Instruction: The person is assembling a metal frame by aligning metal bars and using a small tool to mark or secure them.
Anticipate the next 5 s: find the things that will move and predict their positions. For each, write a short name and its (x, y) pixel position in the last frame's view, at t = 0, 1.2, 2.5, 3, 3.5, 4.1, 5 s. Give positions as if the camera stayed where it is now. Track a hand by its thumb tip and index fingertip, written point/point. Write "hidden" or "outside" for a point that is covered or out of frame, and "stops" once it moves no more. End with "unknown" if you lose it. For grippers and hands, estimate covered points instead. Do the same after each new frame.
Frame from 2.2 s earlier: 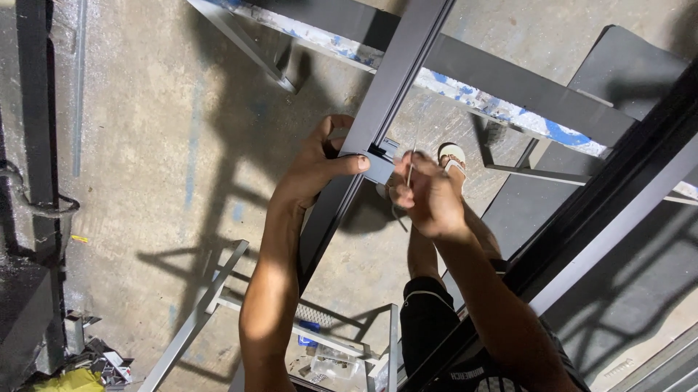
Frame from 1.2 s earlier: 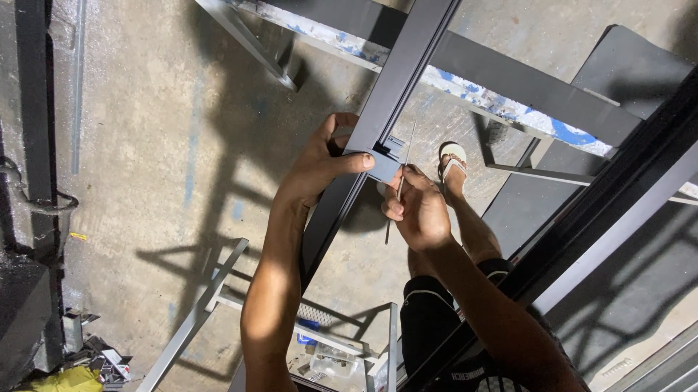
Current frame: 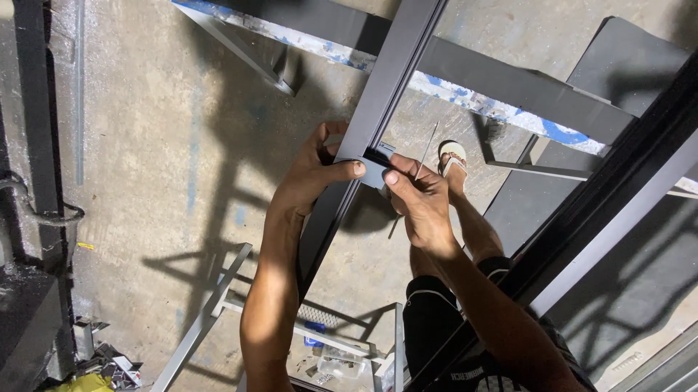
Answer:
thin bent wire scribing tool: (416, 176) (415, 181) (443, 165) (440, 172) (411, 170) (426, 175) (462, 193)
right hand: (388, 172)/(389, 161) (388, 175)/(391, 160) (462, 140)/(413, 139) (457, 141)/(409, 139) (427, 142)/(391, 131) (439, 141)/(403, 137) (456, 202)/(453, 207)

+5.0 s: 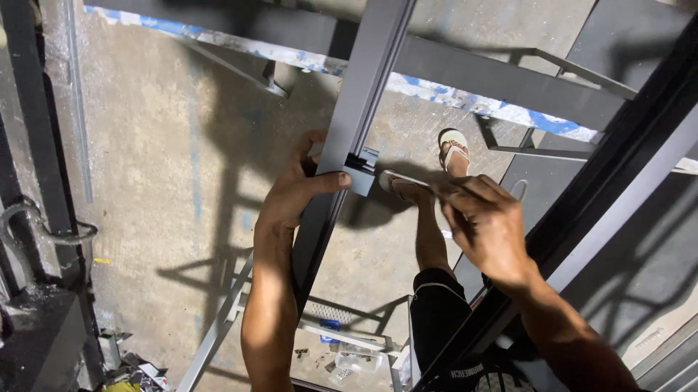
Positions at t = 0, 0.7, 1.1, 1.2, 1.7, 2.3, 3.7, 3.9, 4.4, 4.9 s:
thin bent wire scribing tool: (449, 192) (442, 191) (444, 199) (440, 200) (436, 206) (409, 200) stops
right hand: (444, 201)/(441, 206) (430, 189)/(418, 190) (433, 195)/(422, 200) (432, 199)/(420, 202) (424, 204)/(409, 204) (398, 201)/(389, 205) (384, 192)/(385, 209) (391, 196)/(395, 212) (394, 202)/(392, 206) (395, 202)/(393, 202)

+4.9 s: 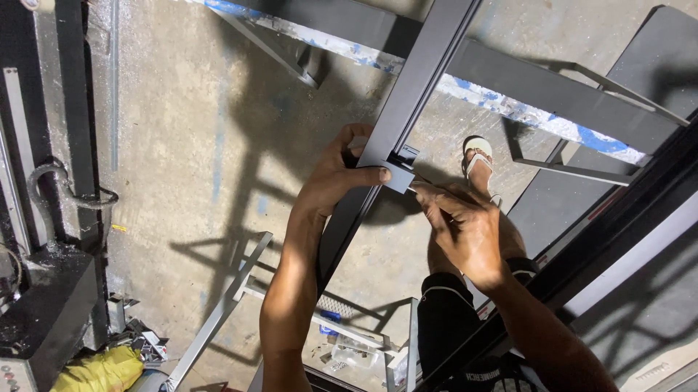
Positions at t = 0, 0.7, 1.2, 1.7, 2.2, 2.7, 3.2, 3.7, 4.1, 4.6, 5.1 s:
right hand: (426, 201)/(423, 201) (430, 204)/(418, 200) (431, 205)/(421, 201) (430, 204)/(421, 206) (431, 208)/(426, 207) (430, 203)/(425, 209) (431, 203)/(426, 209) (429, 204)/(427, 216) (432, 204)/(427, 209) (430, 202)/(423, 212) (433, 198)/(433, 219)

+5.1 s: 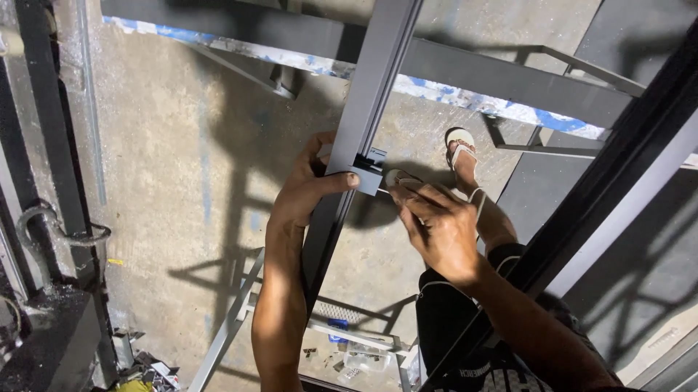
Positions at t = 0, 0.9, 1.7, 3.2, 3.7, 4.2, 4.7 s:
thin bent wire scribing tool: (420, 201) (437, 190) (410, 181) stops
right hand: (404, 197)/(407, 217) (433, 204)/(439, 206) (396, 178)/(389, 183) (391, 177)/(382, 184) (393, 177)/(389, 190) (397, 177)/(398, 194) (397, 180)/(399, 195)

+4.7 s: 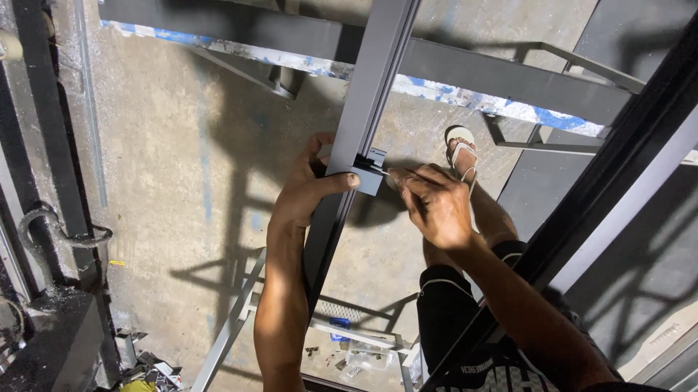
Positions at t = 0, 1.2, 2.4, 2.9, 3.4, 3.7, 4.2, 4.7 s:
thin bent wire scribing tool: (416, 181) (419, 184) (419, 183) (438, 185) (406, 171) (403, 164) stops
right hand: (400, 180)/(402, 195) (404, 185)/(401, 189) (410, 190)/(409, 191) (437, 195)/(436, 197) (413, 146)/(403, 144) (399, 144)/(395, 143) stops

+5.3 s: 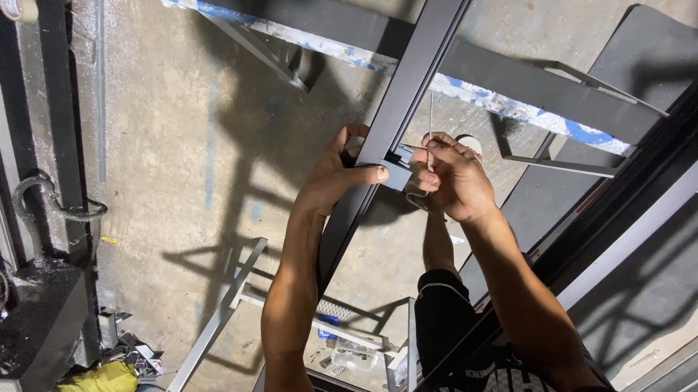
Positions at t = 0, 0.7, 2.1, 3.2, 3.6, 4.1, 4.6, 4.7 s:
small gray metal bracket jig: (397, 170) (397, 171) (421, 172) outside outside outside outside outside
thin bent wire scribing tool: (429, 161) (432, 162) (458, 162) outside outside outside outside outside
left hand: (387, 174)/(371, 133) (387, 174)/(372, 132) (338, 131)/(337, 114) outside/(667, 389) outside outside outside outside
right hand: (429, 145)/(425, 140) (431, 144)/(427, 141) (436, 162)/(436, 135) outside outside outside outside outside

